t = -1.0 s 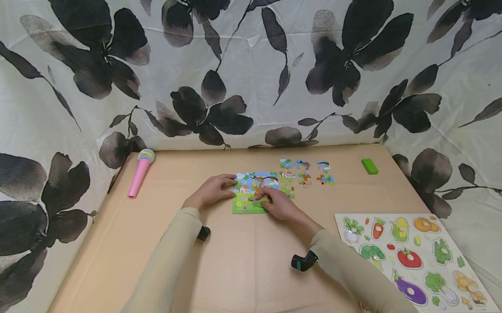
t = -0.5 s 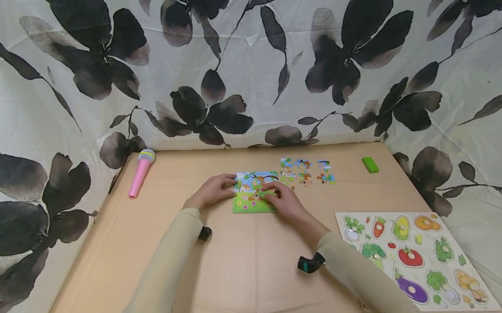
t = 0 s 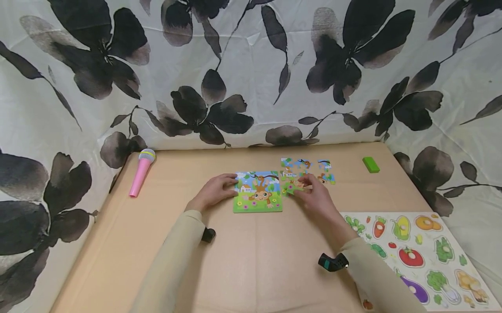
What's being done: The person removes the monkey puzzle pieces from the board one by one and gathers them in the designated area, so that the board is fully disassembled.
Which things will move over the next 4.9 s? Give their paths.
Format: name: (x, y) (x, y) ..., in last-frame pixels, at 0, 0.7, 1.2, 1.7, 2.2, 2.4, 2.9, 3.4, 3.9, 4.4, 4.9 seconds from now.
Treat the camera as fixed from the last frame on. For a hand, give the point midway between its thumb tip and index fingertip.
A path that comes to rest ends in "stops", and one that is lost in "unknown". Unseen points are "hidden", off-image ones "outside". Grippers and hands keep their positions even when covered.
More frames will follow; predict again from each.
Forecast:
green puzzle piece with monkey body: (296, 187) (310, 194) stops
right hand: (295, 187) (312, 192) (309, 193) (309, 194) (309, 195) (307, 193) (278, 191) (269, 197) (270, 198) (269, 200) (266, 203)

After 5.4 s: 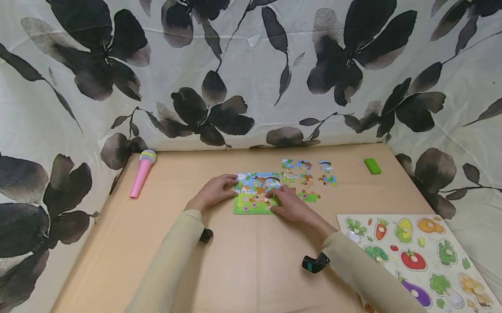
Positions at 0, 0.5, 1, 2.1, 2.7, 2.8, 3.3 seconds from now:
green corner puzzle piece: (274, 206) (272, 204) (272, 203) (325, 196) (333, 197) (332, 196) hidden
right hand: (267, 204) (265, 204) (266, 201) (322, 194) (334, 193) (334, 193) unknown

